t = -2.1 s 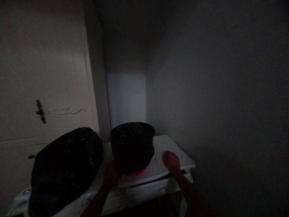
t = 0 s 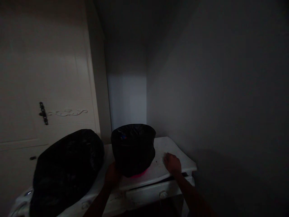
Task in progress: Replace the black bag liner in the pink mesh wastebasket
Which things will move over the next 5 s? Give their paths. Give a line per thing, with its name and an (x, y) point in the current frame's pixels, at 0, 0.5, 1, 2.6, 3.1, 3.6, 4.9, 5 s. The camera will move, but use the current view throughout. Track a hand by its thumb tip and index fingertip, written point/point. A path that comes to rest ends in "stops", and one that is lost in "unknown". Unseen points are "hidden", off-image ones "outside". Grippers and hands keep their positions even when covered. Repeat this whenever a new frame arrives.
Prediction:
small black bag liner with trash: (133, 149) (133, 149) (133, 149) (133, 149) (133, 149) (131, 150) (132, 136) (132, 135)
right hand: (166, 156)/(166, 158) (166, 157)/(166, 157) (166, 157)/(166, 158) (166, 157)/(166, 157) (166, 157)/(166, 158) (160, 158)/(157, 153) (138, 144)/(136, 142) (134, 146)/(135, 140)

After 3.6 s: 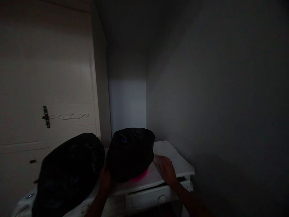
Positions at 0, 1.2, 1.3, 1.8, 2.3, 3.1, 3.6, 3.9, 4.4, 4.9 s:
small black bag liner with trash: (131, 154) (133, 139) (133, 139) (136, 137) (137, 136) (133, 132) (137, 131) (137, 130) (135, 131) (132, 134)
right hand: (159, 162)/(157, 157) (139, 147)/(136, 146) (135, 149)/(135, 144) (149, 134)/(147, 133) (153, 127)/(153, 127) (132, 113)/(129, 115) (160, 121)/(160, 120) (162, 130)/(159, 129) (157, 134)/(153, 124) (131, 136)/(130, 125)

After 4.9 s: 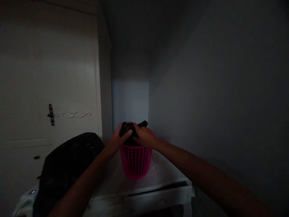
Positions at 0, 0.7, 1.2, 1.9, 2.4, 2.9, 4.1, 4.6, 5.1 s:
left hand: (131, 133)/(128, 123) (130, 128)/(129, 127) (134, 132)/(132, 126) (127, 122)/(125, 123) (136, 129)/(128, 122) (138, 127)/(135, 124) (135, 126)/(137, 124) (135, 127)/(136, 127) (134, 123)/(134, 127)
right hand: (132, 137)/(131, 126) (138, 124)/(140, 124) (146, 122)/(145, 118) (134, 121)/(133, 128) (131, 126)/(131, 127) (136, 123)/(135, 125) (135, 127)/(133, 128) (136, 135)/(133, 134) (141, 135)/(131, 126)

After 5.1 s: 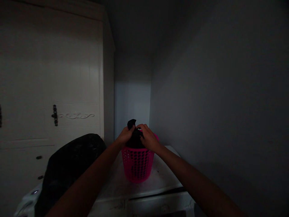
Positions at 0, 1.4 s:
small black bag liner with trash: (135, 139) (130, 142)
left hand: (137, 125)/(137, 129) (134, 171)/(119, 156)
right hand: (143, 138)/(134, 128) (131, 146)/(134, 143)

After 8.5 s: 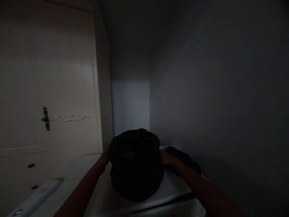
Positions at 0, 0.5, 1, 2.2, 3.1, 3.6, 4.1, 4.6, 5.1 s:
large empty black bag liner: (137, 161) (137, 167) (139, 166) (137, 160) stops

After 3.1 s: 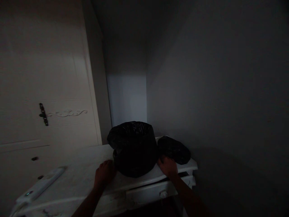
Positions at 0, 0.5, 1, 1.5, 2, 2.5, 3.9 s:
left hand: (113, 165)/(112, 164) (113, 166)/(113, 164) (113, 165)/(112, 164) (113, 165)/(112, 164) (113, 166)/(112, 164) (113, 166)/(113, 164) (108, 134)/(115, 135)
right hand: (159, 158)/(160, 159) (159, 158)/(160, 160) (159, 158)/(160, 160) (159, 158)/(160, 160) (159, 158)/(160, 160) (159, 158)/(160, 160) (152, 127)/(151, 132)

